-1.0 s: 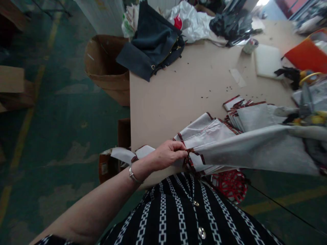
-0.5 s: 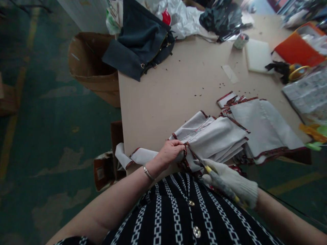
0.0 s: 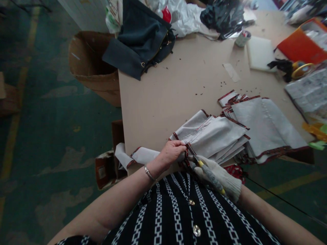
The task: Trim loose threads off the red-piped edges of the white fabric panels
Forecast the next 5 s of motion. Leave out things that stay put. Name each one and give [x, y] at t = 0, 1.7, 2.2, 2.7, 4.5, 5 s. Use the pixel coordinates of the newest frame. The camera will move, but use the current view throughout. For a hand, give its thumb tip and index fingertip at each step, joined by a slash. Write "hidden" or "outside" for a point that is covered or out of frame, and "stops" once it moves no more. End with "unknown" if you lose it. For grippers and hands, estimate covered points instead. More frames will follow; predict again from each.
yellow-handled scissors: [199, 163] [227, 140] [219, 153] [212, 164] [212, 148] [208, 159]
white red-piped fabric panel: [217, 138] [205, 134] [205, 134] hidden hidden hidden
white red-piped fabric panel: [148, 157] [182, 169] [248, 153] [228, 141] [228, 139] hidden
white red-piped fabric panel: [122, 155] [116, 155] [130, 161] [154, 154] [173, 172] [222, 147]
left hand: [187, 149]/[188, 151] [143, 159]/[147, 160] [192, 165]/[187, 175] [191, 152]/[187, 155] [141, 159]/[145, 159] [185, 156]/[183, 160]
right hand: [194, 170]/[189, 161] [211, 159]/[208, 145] unknown

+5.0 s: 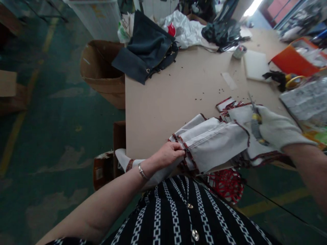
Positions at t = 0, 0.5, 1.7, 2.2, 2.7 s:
yellow-handled scissors: [205, 157] [202, 167] hidden hidden [207, 157]
white red-piped fabric panel: [156, 176] [163, 170] [161, 170] [233, 156] [220, 141]
white red-piped fabric panel: hidden hidden [122, 161] [133, 154] [150, 156]
left hand: [183, 154]/[181, 158] [185, 149]/[185, 151] [186, 159]/[185, 163] [176, 163]/[177, 168] [185, 148]/[183, 152]

